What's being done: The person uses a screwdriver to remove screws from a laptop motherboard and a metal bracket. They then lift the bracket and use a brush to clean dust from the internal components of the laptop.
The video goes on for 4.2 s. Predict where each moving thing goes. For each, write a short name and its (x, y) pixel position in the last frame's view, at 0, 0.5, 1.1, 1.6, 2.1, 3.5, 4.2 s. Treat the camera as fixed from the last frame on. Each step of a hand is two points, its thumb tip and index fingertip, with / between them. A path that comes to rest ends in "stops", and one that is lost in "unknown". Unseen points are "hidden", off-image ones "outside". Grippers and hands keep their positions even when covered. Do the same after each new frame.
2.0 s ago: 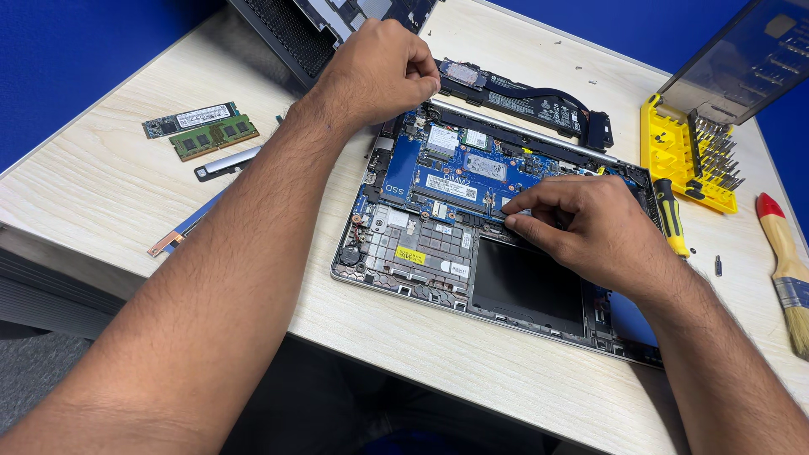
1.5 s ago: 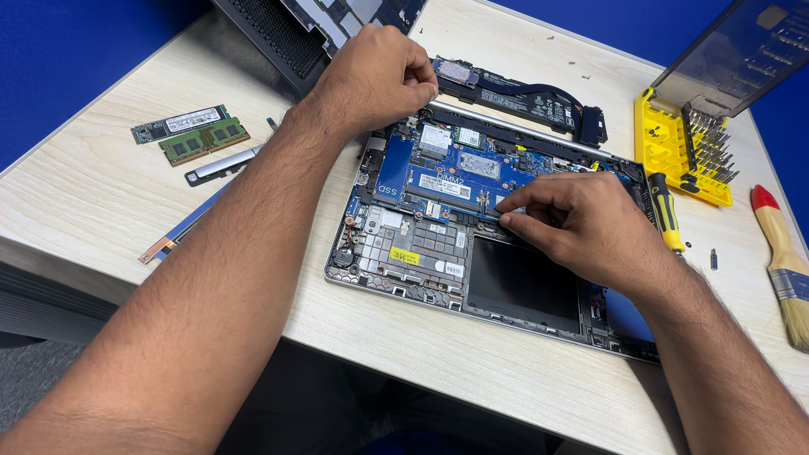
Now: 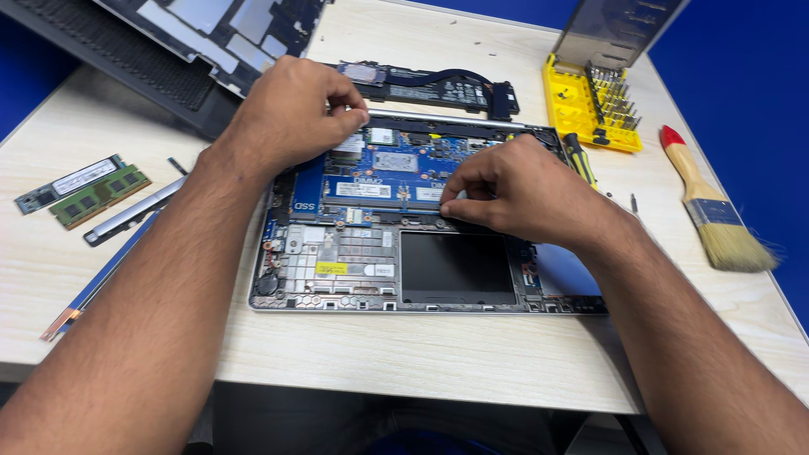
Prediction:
yellow and black screwdriver: (592, 185) (592, 185) (592, 185) hidden hidden (598, 200) (693, 121)
left hand: (357, 117)/(357, 107) (358, 118)/(352, 114) (356, 115)/(350, 108) (371, 121)/(368, 115) (375, 118)/(370, 110) (421, 136)/(418, 130) (544, 241)/(535, 212)
right hand: (448, 211)/(449, 204) (450, 210)/(453, 201) (448, 205)/(448, 197) (458, 186)/(457, 176) (474, 174)/(480, 167) (589, 187)/(603, 188) (723, 92)/(710, 101)

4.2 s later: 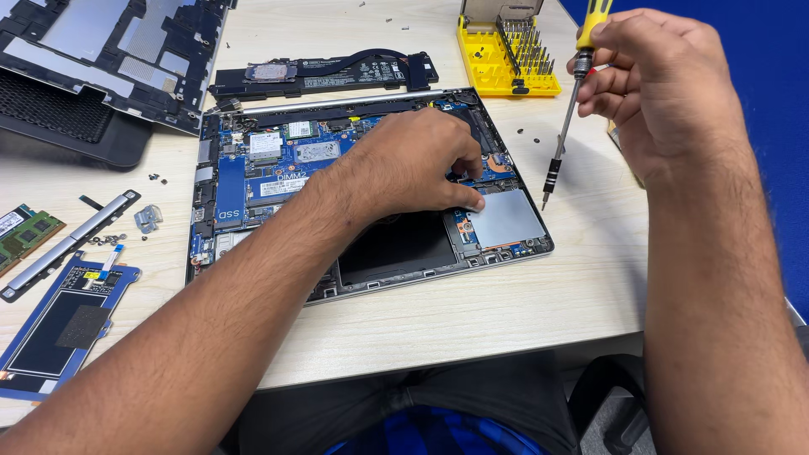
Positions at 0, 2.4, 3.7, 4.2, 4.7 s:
yellow and black screwdriver: (583, 63) hidden (575, 106) (568, 105) (548, 104)
left hand: (478, 206)/(467, 180) (477, 113)/(485, 91) (418, 194)/(432, 203) (419, 194)/(433, 202) (435, 202)/(440, 202)

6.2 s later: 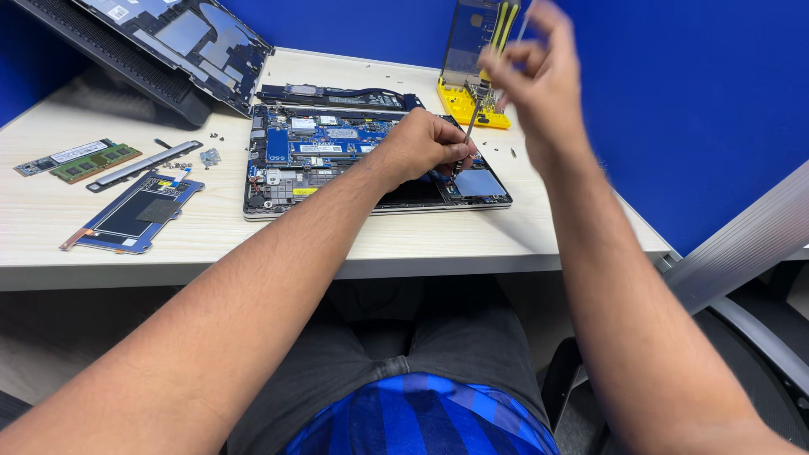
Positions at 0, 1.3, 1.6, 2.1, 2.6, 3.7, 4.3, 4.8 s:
yellow and black screwdriver: (484, 83) (477, 91) (481, 87) (478, 83) (493, 89) (527, 73) (548, 92) (547, 83)
left hand: (468, 150)/(473, 151) (465, 155)/(476, 139) (472, 159)/(469, 146) (476, 156)/(469, 143) (476, 159)/(468, 146) (458, 128)/(460, 127) (469, 160)/(464, 158) (522, 183)/(502, 171)
right hand: (485, 63)/(506, 34) (494, 5)/(495, 1) (497, 12)/(502, 1) (483, 15)/(491, 13) (496, 35)/(501, 18) (535, 17)/(530, 51) (543, 48)/(555, 74) (544, 41)/(553, 66)

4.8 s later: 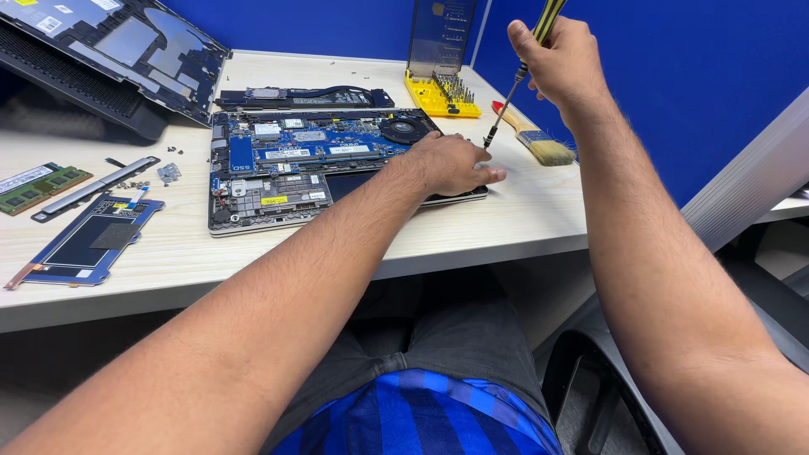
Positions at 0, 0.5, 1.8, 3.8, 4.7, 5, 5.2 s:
yellow and black screwdriver: (522, 72) (533, 71) (524, 88) (526, 90) (488, 88) (504, 90) (509, 87)
left hand: (504, 176)/(483, 165) (509, 172)/(487, 158) (498, 160)/(500, 152) (508, 152)/(510, 138) (521, 163)/(484, 152) (512, 156)/(501, 144) (506, 155)/(510, 139)
right hand: (516, 29)/(527, 54) (529, 26)/(537, 54) (513, 37)/(519, 72) (551, 5)/(560, 3) (487, 50)/(494, 32) (488, 61)/(488, 45) (511, 59)/(518, 30)

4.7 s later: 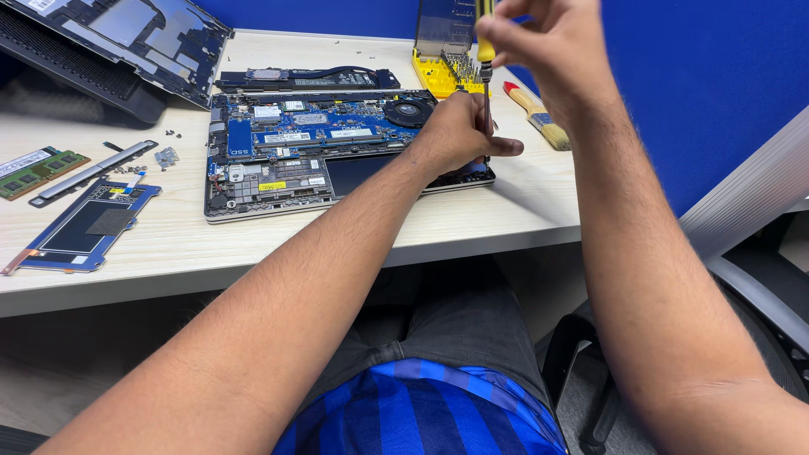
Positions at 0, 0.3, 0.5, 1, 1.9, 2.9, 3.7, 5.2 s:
yellow and black screwdriver: (487, 71) (504, 72) (510, 69) (522, 68) (594, 63) (589, 62) (497, 44) (499, 46)
tiny black screw: hidden hidden hidden hidden (520, 156) (523, 176) stops
left hand: (522, 150)/(485, 139) (513, 142)/(503, 130) (507, 141)/(512, 125) (507, 140)/(512, 125) (519, 173)/(508, 158) (497, 142)/(501, 138) (468, 124)/(467, 117) (481, 116)/(483, 104)
right hand: (485, 29)/(492, 10) (486, 41)/(487, 24) (511, 39)/(519, 7) (525, 29)/(543, 3) (608, 12)/(607, 21) (601, 18)/(610, 16) (499, 10)/(505, 15) outside

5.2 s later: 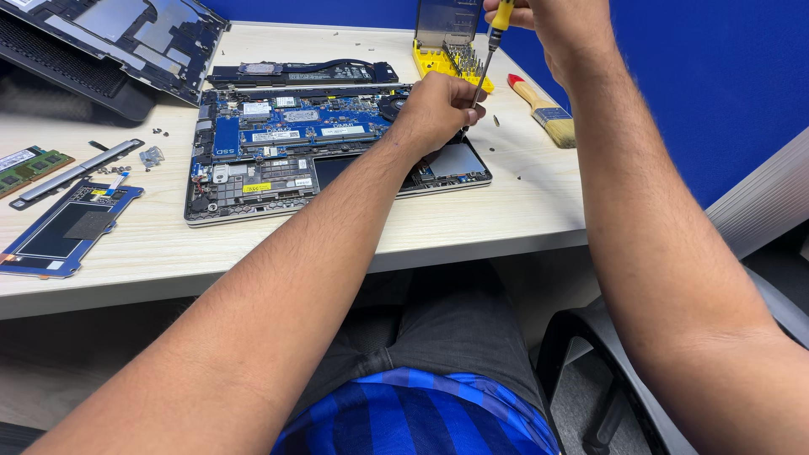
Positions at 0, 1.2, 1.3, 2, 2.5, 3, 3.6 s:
left hand: (477, 114)/(480, 101) (477, 113)/(477, 75) (476, 115)/(474, 79) (480, 121)/(471, 78) (483, 119)/(475, 67) (483, 119)/(473, 67) (480, 118)/(464, 88)

